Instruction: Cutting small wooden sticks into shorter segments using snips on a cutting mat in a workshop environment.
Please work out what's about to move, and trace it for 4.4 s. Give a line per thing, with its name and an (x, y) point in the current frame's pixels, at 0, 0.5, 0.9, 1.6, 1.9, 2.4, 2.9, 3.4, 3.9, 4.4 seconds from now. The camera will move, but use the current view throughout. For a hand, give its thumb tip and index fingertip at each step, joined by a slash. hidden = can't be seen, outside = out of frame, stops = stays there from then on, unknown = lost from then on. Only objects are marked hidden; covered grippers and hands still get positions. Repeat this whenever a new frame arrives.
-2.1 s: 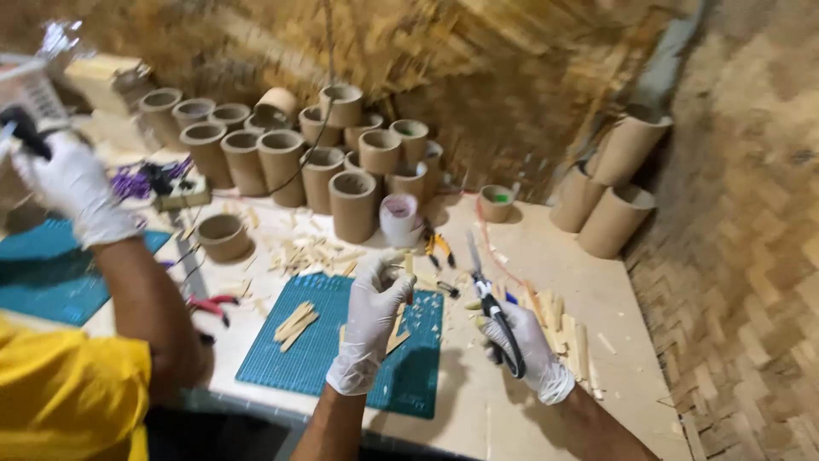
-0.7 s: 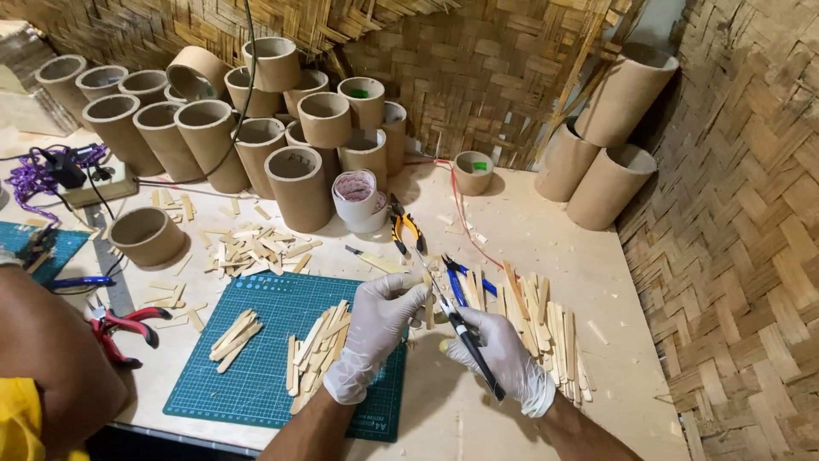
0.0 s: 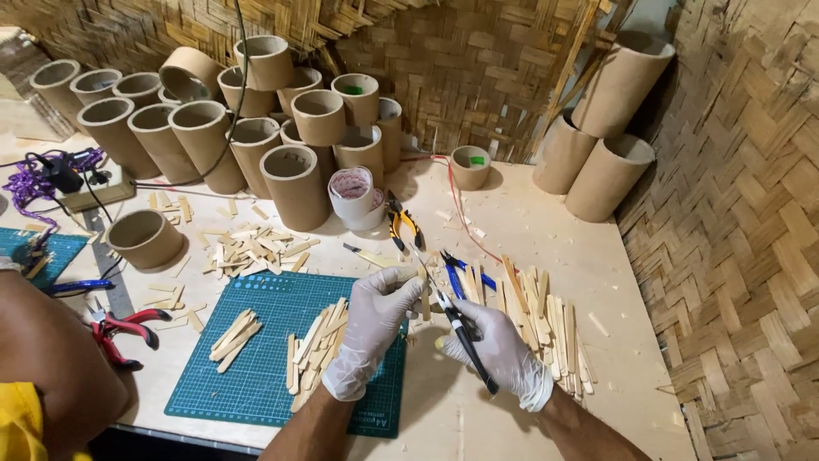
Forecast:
black and white scissors: (453, 315) (462, 304) (462, 305) (462, 305) (468, 303) (482, 291) (479, 291) (469, 296) (495, 281) (498, 280)
small flat wooden stick: (425, 293) (400, 261) (404, 261) (402, 260) (412, 267) (434, 284) (438, 286) (389, 259) (436, 274) (468, 294)
left hand: (426, 279)/(428, 280) (402, 264)/(406, 261) (401, 266)/(406, 260) (411, 269)/(409, 254) (418, 274)/(418, 272) (444, 290)/(437, 281) (446, 293)/(461, 284) (391, 264)/(402, 255) (436, 286)/(433, 274) (459, 309)/(460, 294)
right hand: (435, 346)/(438, 300) (453, 333)/(441, 301) (450, 330)/(440, 302) (446, 330)/(441, 300) (446, 322)/(454, 287) (448, 314)/(462, 284) (451, 317)/(460, 307) (457, 327)/(446, 298) (475, 297)/(468, 277) (469, 301)/(477, 272)

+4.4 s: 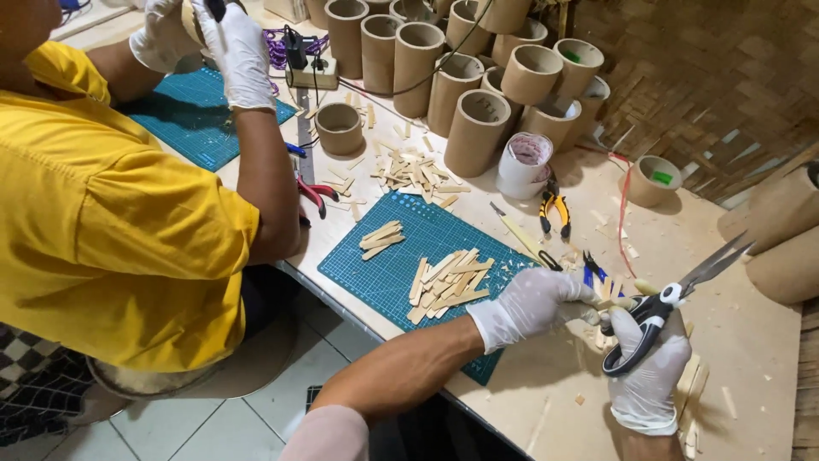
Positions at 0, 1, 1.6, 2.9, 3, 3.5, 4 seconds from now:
black and white scissors: (660, 305) (651, 300) (651, 300) (593, 322) stops
small flat wooden stick: (607, 302) (394, 249) hidden hidden hidden hidden hidden
small flat wooden stick: hidden hidden (598, 309) (577, 287) stops
left hand: (591, 312)/(597, 299) (401, 243)/(391, 230) (596, 325)/(597, 317) (584, 281)/(585, 271) (583, 282)/(587, 274) stops
right hand: (616, 309)/(638, 287) (599, 308)/(630, 295) (608, 307)/(626, 291) (568, 331)/(568, 311) (568, 330)/(567, 314) (567, 334)/(566, 308) (563, 334)/(563, 319)

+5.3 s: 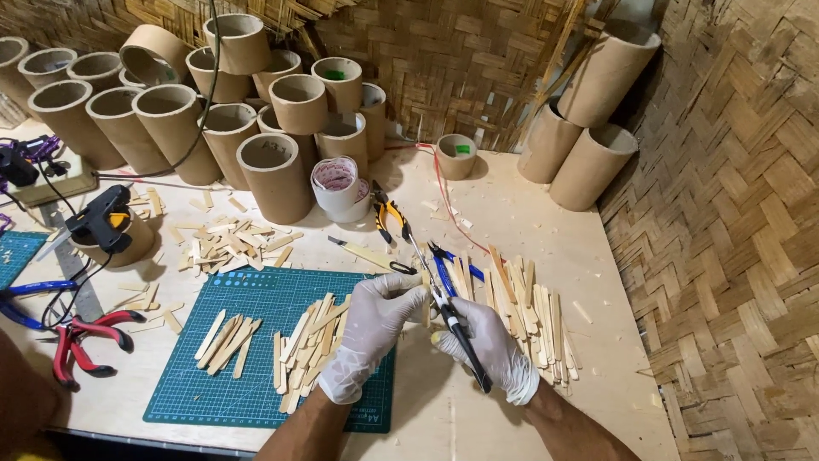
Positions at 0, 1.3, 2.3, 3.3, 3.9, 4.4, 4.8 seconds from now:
black and white scissors: (448, 312) (453, 306) (446, 311) (445, 309) (451, 310) (447, 311) (453, 294)
small flat wooden stick: (426, 297) (410, 267) (422, 286) (422, 284) (428, 290) (427, 290) (406, 264)
left hand: (429, 290)/(428, 280) (413, 273)/(415, 261) (429, 282)/(415, 267) (432, 281)/(414, 268) (433, 284)/(417, 272) (443, 284)/(428, 271) (410, 274)/(404, 268)
right hand: (427, 335)/(423, 311) (430, 332)/(430, 303) (416, 326)/(425, 315) (424, 327)/(429, 313) (417, 326)/(426, 314) (421, 322)/(430, 313) (432, 299)/(436, 297)

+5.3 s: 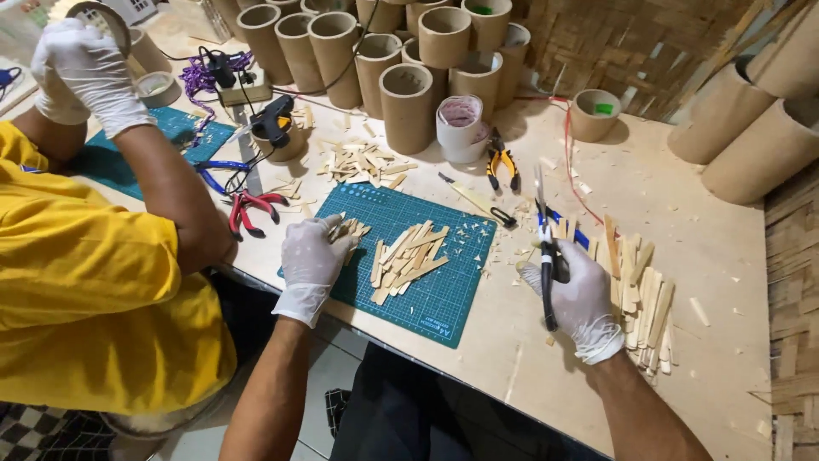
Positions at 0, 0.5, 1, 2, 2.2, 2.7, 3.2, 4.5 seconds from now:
small flat wooden stick: hidden hidden (401, 231) (510, 172) (519, 213) (526, 233) (526, 235) (522, 229)
left hand: (353, 240)/(339, 219) (403, 252)/(401, 242) (398, 239)/(395, 233) (516, 187)/(508, 177) (518, 212)/(516, 193) (536, 229)/(525, 209) (536, 229)/(525, 212) (524, 218)/(525, 212)
right hand: (515, 263)/(534, 241) (521, 267)/(540, 244) (522, 266)/(541, 244) (521, 279)/(526, 247) (539, 271)/(536, 244) (519, 280)/(525, 259) (518, 280)/(523, 262) (516, 272)/(534, 277)

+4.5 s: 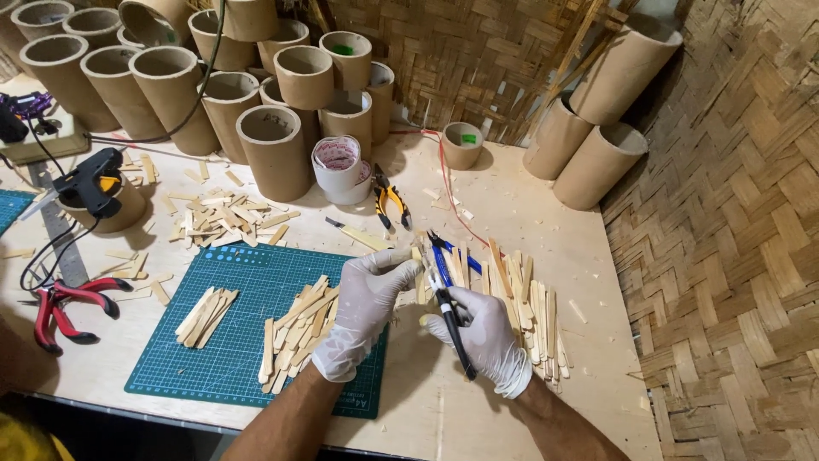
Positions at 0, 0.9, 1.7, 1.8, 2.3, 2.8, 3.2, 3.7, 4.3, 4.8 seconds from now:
small flat wooden stick: (420, 274) (409, 248) (419, 274) (419, 275) (421, 277) (421, 274) (419, 273) (239, 307) (232, 308) (232, 308)
left hand: (420, 263)/(420, 255) (419, 253)/(413, 251) (426, 256)/(420, 258) (424, 256)/(420, 257) (424, 259)/(422, 260) (422, 257)/(420, 257) (421, 255)/(418, 255) (230, 296)/(229, 289) (278, 338)/(281, 327) (305, 311)/(304, 307)
right hand: (423, 320)/(440, 320) (424, 315)/(434, 299) (417, 328)/(424, 313) (418, 330)/(425, 314) (417, 323)/(424, 306) (419, 317)/(427, 298) (421, 319)/(431, 295) (430, 314)/(440, 289) (428, 316)/(440, 289) (423, 326)/(431, 295)

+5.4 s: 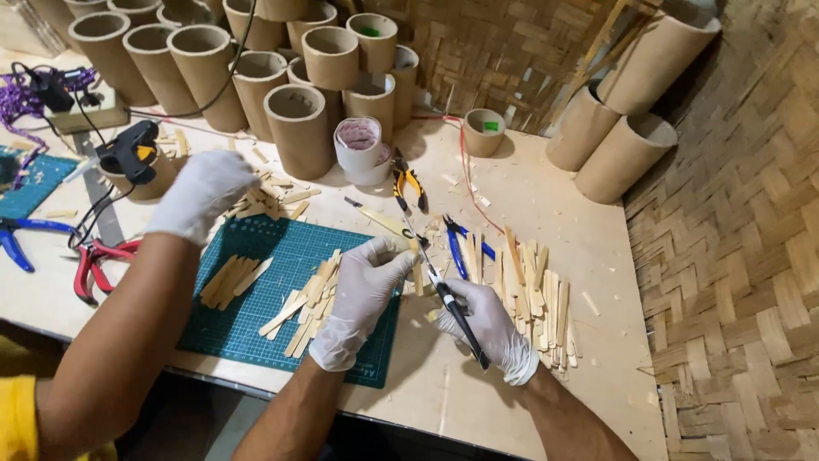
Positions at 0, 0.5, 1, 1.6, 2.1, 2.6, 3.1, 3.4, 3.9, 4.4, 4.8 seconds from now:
small flat wooden stick: (417, 269) (418, 274) (417, 274) (416, 272) (402, 252) (410, 270) (419, 276) stops
right hand: (421, 309)/(428, 298) (419, 312)/(425, 300) (419, 314)/(423, 294) (421, 310)/(428, 298) (427, 306)/(436, 279) (420, 315)/(432, 307) (413, 313)/(419, 297) (412, 313)/(417, 299) (412, 309)/(421, 303) stops

